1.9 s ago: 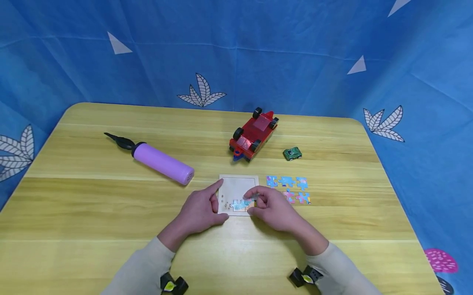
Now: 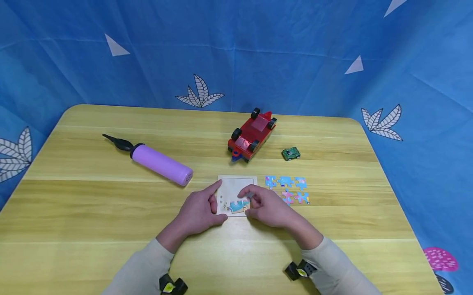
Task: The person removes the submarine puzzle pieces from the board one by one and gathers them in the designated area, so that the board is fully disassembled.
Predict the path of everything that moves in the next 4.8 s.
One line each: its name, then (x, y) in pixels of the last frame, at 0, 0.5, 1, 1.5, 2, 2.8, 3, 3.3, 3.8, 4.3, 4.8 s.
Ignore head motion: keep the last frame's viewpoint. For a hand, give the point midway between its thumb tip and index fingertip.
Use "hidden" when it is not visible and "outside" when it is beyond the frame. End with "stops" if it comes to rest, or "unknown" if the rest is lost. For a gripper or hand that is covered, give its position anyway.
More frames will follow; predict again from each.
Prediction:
blue puzzle piece with yellow edge: (237, 206) (237, 208) (243, 208) (257, 209) (273, 212) (288, 215) (288, 216) (288, 216) (288, 216) hidden hidden
right hand: (243, 204) (242, 209) (247, 209) (263, 211) (276, 214) (292, 217) (293, 218) (293, 218) (287, 213) (267, 209) (254, 204)

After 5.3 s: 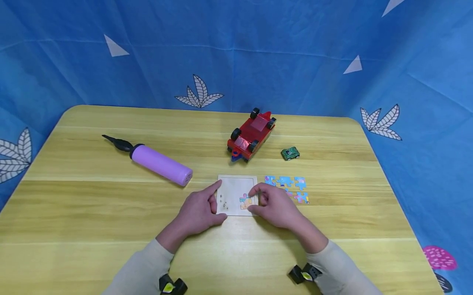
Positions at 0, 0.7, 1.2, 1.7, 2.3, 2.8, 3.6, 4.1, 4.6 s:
orange and blue corner puzzle piece: (246, 202) (244, 201) (244, 200) (244, 200) (245, 198) (244, 199) (262, 201) (284, 206) (300, 211)
right hand: (250, 202) (247, 202) (247, 201) (247, 202) (247, 200) (247, 200) (265, 204) (288, 208) (303, 212)

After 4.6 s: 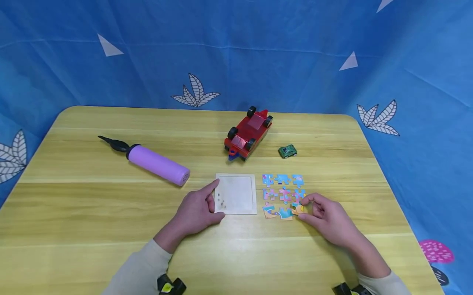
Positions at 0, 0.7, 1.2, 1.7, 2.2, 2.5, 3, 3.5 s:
right hand: (300, 210) (306, 213) (303, 212) (278, 212) (271, 213) (276, 213) (287, 213) (287, 211)

